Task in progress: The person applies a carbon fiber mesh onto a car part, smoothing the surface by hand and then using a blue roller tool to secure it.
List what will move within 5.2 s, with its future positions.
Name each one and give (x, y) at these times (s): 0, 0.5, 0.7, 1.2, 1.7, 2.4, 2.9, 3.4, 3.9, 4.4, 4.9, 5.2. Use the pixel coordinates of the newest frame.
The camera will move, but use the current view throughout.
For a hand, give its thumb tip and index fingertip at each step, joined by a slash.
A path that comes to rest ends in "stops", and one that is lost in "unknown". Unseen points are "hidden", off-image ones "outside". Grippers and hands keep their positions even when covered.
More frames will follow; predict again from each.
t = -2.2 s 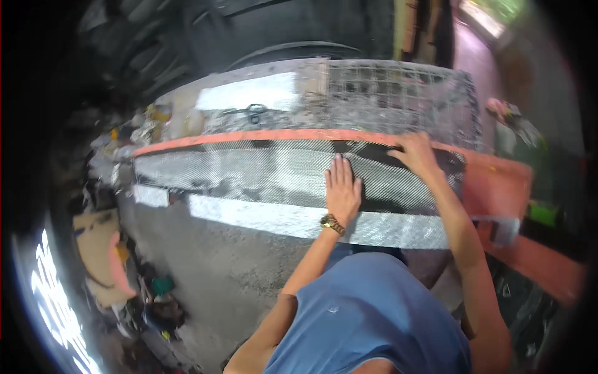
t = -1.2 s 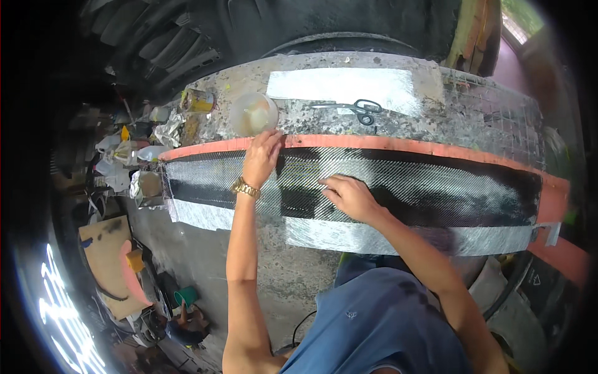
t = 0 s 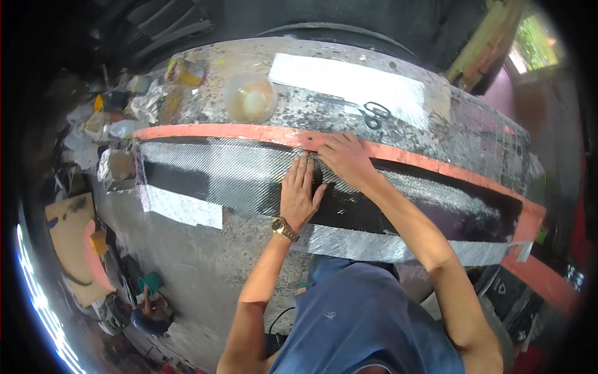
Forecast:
left hand: (323, 184)/(309, 160) (288, 159)/(263, 148) (289, 157)/(264, 145) (314, 160)/(289, 146) (349, 167)/(327, 152) (370, 172)/(346, 156) (377, 172)/(354, 156) (386, 174)/(364, 160) (365, 161)/(362, 148) (365, 160)/(365, 157) (360, 160)/(363, 155) (375, 166)/(378, 152)
right hand: (323, 158)/(323, 154) (324, 157)/(327, 155) (326, 157)/(328, 155) (345, 159)/(345, 155) (380, 164)/(380, 158) (374, 163)/(374, 157) (376, 164)/(378, 159) (394, 166)/(398, 163) (403, 171)/(409, 166) (403, 171)/(410, 167) (415, 172)/(420, 168) (420, 175)/(424, 170)

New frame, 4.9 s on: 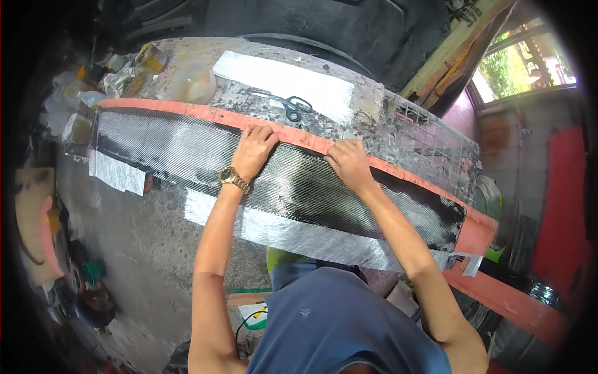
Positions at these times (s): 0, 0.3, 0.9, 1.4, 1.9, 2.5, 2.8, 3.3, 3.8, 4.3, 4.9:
left hand: (269, 144)/(273, 139) (281, 148)/(284, 134) (307, 155)/(310, 150) (243, 148)/(222, 137) (274, 152)/(251, 137) (315, 169)/(295, 150) (344, 184)/(328, 163) (214, 184)/(198, 163) (286, 226)/(269, 188) (298, 219)/(286, 184) (257, 190)/(242, 157)
right hand: (326, 160)/(331, 155) (331, 163)/(336, 158) (342, 167)/(345, 162) (342, 167)/(345, 165) (343, 166)/(339, 162) (341, 163)/(337, 160) (343, 163)/(340, 158) (345, 164)/(349, 158) stops

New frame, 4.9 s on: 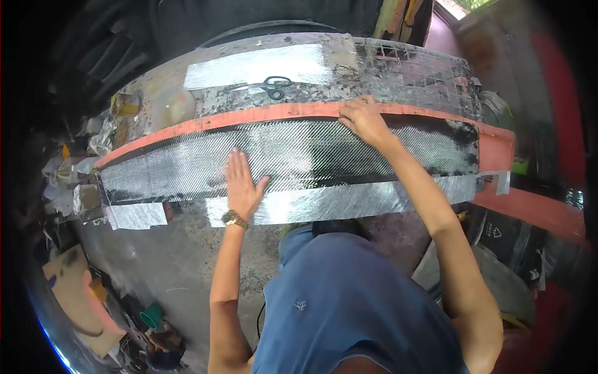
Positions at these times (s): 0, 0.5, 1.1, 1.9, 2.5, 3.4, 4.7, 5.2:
left hand: (267, 175)/(241, 152) (344, 183)/(329, 151) (194, 143)/(174, 142) (237, 134)/(211, 135) (283, 132)/(255, 130) (379, 161)/(364, 138) (245, 208)/(231, 182) (299, 213)/(295, 184)
right hand: (342, 122)/(342, 116) (336, 123)/(337, 117) (342, 123)/(343, 116) (345, 123)/(343, 120) (346, 124)/(343, 123) (413, 122)/(413, 120) (336, 199)/(334, 199) (362, 267)/(355, 260)

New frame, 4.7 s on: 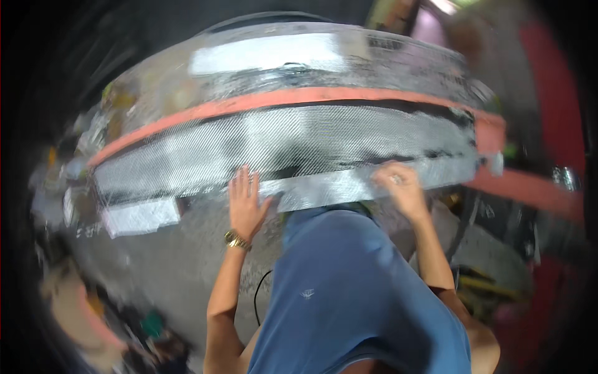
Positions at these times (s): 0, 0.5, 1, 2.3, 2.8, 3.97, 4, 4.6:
left hand: (270, 197)/(254, 171) (326, 197)/(320, 169) (425, 206)/(413, 210) (414, 157)/(412, 149) (392, 117)/(394, 99) (390, 112)/(390, 99) (390, 112)/(390, 99) (374, 110)/(369, 102)
right hand: (377, 177)/(373, 177) (388, 245)/(378, 239) (518, 300)/(519, 297) (457, 167)/(455, 156) (422, 109)/(421, 97) (446, 115)/(449, 110) (450, 115)/(452, 111) (465, 117)/(469, 115)

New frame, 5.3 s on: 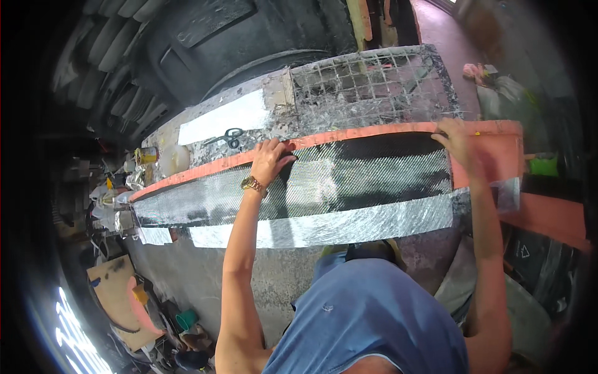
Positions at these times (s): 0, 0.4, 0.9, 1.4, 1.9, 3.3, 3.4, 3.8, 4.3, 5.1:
carbon fiber mesh sheet: (286, 186) (286, 186) (286, 186) (286, 186) (328, 173) (318, 168) (318, 171) (314, 178) (308, 181) (304, 180)
left hand: (294, 159)/(284, 151) (309, 154)/(301, 145) (290, 157)/(287, 150) (303, 154)/(299, 144) (302, 153)/(300, 146) (324, 188)/(325, 172) (322, 207)/(321, 189) (302, 220)/(301, 209) (332, 216)/(326, 204) (329, 208)/(330, 202)
right hand: (434, 137)/(441, 134) (433, 138)/(439, 134) (436, 139)/(442, 136) (438, 142)/(442, 137) (434, 145)/(437, 140) (441, 163)/(443, 166) (444, 169)/(447, 171) (430, 157)/(436, 165) (431, 132)/(427, 138) (423, 127)/(418, 137)

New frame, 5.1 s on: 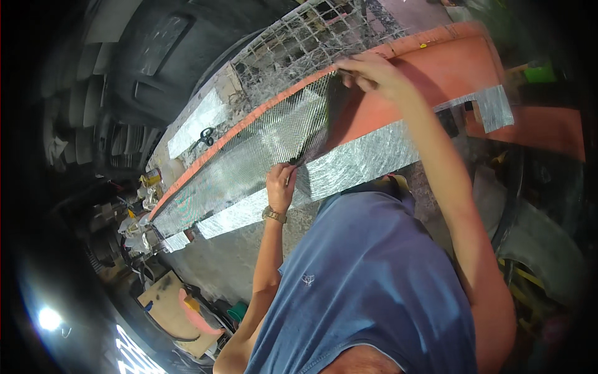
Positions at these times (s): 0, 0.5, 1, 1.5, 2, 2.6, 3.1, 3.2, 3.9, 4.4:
carbon fiber mesh sheet: (257, 154) (250, 160) (273, 146) (269, 146) (255, 158) (279, 153) stops
left hand: (294, 172)/(293, 166) (258, 199)/(250, 193) (262, 199)/(250, 188) (264, 199)/(251, 189) (268, 200)/(253, 189) (336, 175)/(366, 170) (366, 271)/(385, 263) (362, 264)/(370, 255) (394, 185)/(389, 179) (385, 219)/(383, 213)
right hand: (338, 64)/(343, 75) (409, 110)/(415, 116) (408, 119)/(415, 126) (408, 118)/(411, 123) (422, 109)/(423, 111) (342, 217)/(353, 193) (364, 215)/(370, 203) (350, 242)/(352, 233) (319, 309)/(314, 303) (312, 247)/(307, 241)

